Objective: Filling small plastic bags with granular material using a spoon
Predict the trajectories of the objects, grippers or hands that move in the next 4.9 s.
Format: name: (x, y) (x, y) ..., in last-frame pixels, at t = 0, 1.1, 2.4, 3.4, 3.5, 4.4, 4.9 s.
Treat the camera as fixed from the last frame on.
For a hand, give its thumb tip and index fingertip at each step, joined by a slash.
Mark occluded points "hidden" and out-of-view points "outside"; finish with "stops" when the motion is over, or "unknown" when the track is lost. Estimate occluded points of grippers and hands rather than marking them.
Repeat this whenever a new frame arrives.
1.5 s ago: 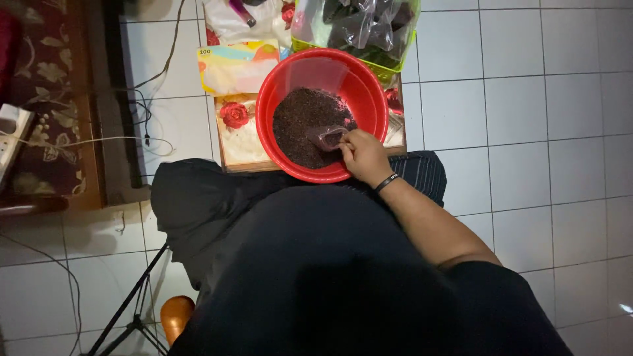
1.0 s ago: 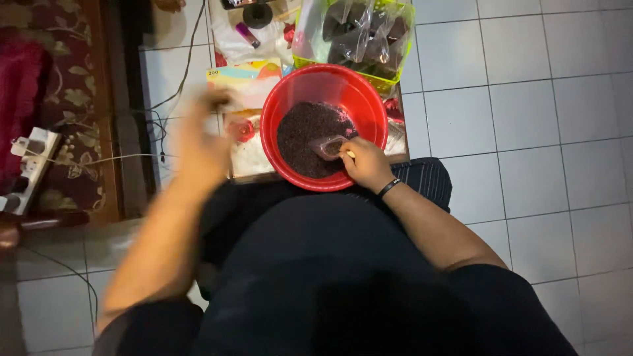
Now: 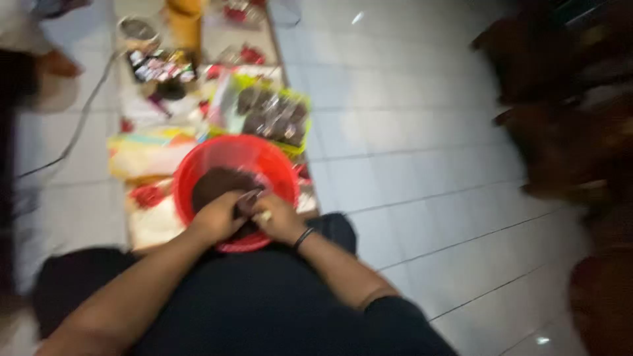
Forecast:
pale yellow plastic spoon: (264, 216) (259, 214) (269, 186) (246, 189) (247, 189) (251, 204) (251, 204)
small clear bag of granules: (248, 204) (232, 206) (229, 202) (232, 211) (233, 211) (250, 117) (243, 117)
left hand: (250, 220)/(249, 195) (228, 220)/(225, 201) (230, 211)/(225, 192) (239, 215)/(244, 199) (237, 211)/(244, 197) (128, 268)/(132, 259) (127, 259)/(131, 250)
right hand: (255, 218)/(255, 212) (257, 216)/(256, 206) (278, 185)/(284, 183) (241, 211)/(239, 201) (242, 206)/(242, 203) (255, 101)/(256, 103) (249, 110)/(249, 116)

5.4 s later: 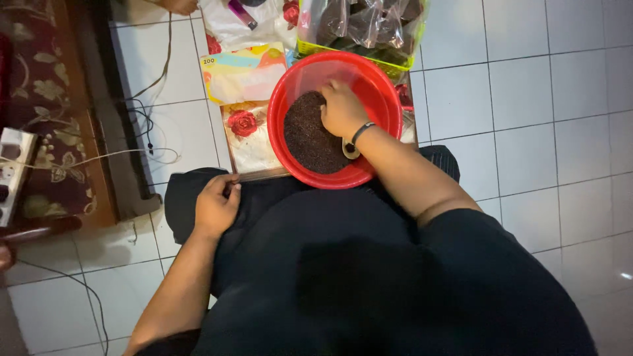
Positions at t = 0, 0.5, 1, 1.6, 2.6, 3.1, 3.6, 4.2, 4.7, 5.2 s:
small clear plastic bag: hidden hidden (327, 75) (347, 83) (332, 144) (320, 153) (332, 147) stops
left hand: (238, 185)/(237, 178) (238, 190)/(238, 181) (241, 193)/(240, 182) (241, 185)/(239, 175) (327, 170)/(328, 165) (332, 170)/(330, 169) outside outside outside outside
right hand: (322, 104)/(320, 91) (336, 82)/(338, 58) (351, 72)/(346, 60) (369, 85)/(360, 70) (325, 163)/(330, 154) (335, 164)/(338, 160) (345, 154)/(344, 154) (339, 161)/(339, 158) stops

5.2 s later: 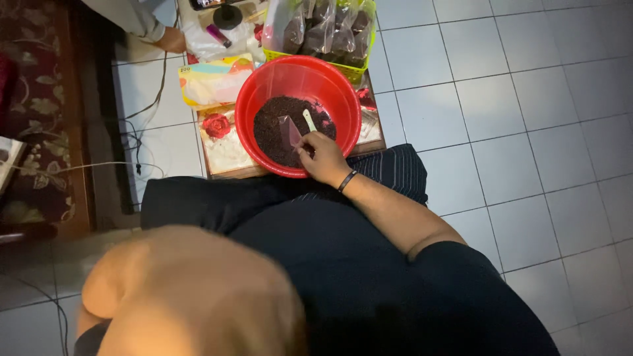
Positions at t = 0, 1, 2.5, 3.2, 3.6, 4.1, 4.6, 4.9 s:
small clear plastic bag: (291, 133) (292, 130) (295, 126) (282, 133) (283, 131) (303, 148) stops
left hand: outside (167, 321)/(450, 246) (306, 156)/(303, 153) (305, 161)/(302, 157) (315, 171)/(313, 143) (307, 171)/(312, 131) (305, 162)/(304, 130) (310, 174)/(305, 126)
right hand: (300, 151)/(299, 146) (302, 150)/(301, 147) (303, 146)/(310, 138) (311, 157)/(307, 145) (315, 148)/(310, 144) (309, 153)/(312, 145) (305, 154)/(310, 132) (314, 144)/(314, 131)

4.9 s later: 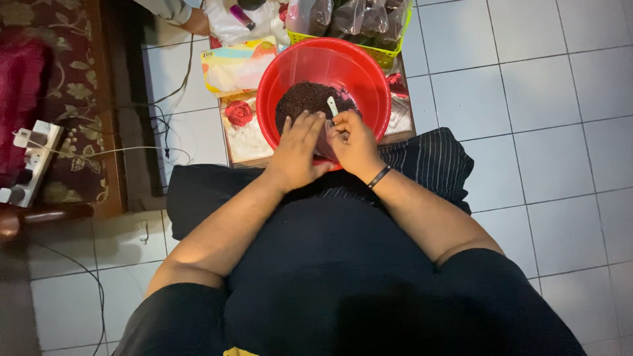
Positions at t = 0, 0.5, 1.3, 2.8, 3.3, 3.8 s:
small clear plastic bag: (325, 139) (323, 141) (330, 119) (310, 123) (322, 125) (312, 129)
left hand: (328, 167)/(324, 116) (323, 159)/(321, 119) (325, 141)/(321, 133) (320, 146)/(318, 138) (314, 144)/(316, 139) (311, 145)/(313, 135)
right hand: (334, 135)/(334, 121) (319, 149)/(325, 127) (322, 144)/(324, 137) (323, 150)/(321, 141) (323, 150)/(325, 148) (332, 146)/(329, 147)

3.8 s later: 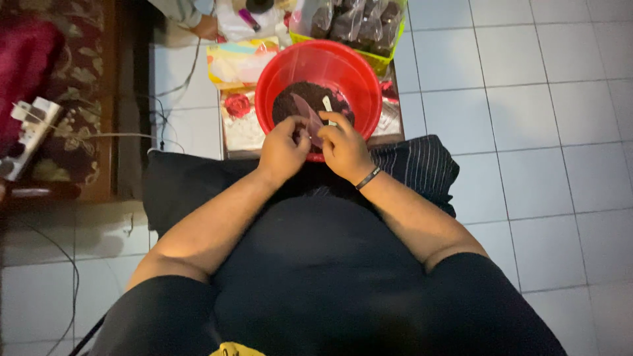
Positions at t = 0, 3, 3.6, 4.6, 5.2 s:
pale yellow plastic spoon: (328, 108) (328, 108) (332, 123) (337, 113) (335, 123)
left hand: (306, 132)/(308, 123) (306, 133)/(303, 89) (316, 148)/(319, 88) (310, 118)/(297, 77) (313, 120)/(302, 79)
right hand: (326, 136)/(322, 135) (348, 69)/(345, 70) (329, 120)/(334, 104) (334, 107)/(331, 98) (335, 116)/(342, 106)

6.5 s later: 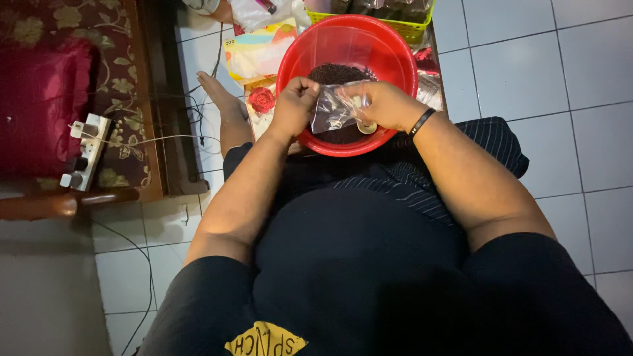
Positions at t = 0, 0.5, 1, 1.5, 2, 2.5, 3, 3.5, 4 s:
pale yellow plastic spoon: (362, 115) (362, 115) (362, 115) (356, 103) (355, 110) (363, 81) (357, 87) (356, 88) (359, 94)
small clear plastic bag: (333, 109) (341, 90) (341, 105) (326, 115) (324, 111) (325, 100) (336, 108) (338, 105) (339, 101)
left hand: (318, 87)/(317, 86) (316, 94)/(297, 65) (352, 122)/(345, 79) (336, 127)/(327, 79) (338, 122)/(324, 77) (335, 123)/(320, 71) (340, 117)/(338, 73) (338, 117)/(339, 70) (346, 117)/(333, 68)
right hand: (354, 116)/(343, 94) (362, 95)/(356, 71) (355, 90)/(352, 87) (360, 114)/(363, 104) (353, 108)/(359, 91) (362, 82)/(356, 84) (344, 96)/(339, 99) (337, 106)/(341, 99) (340, 100)/(341, 105)

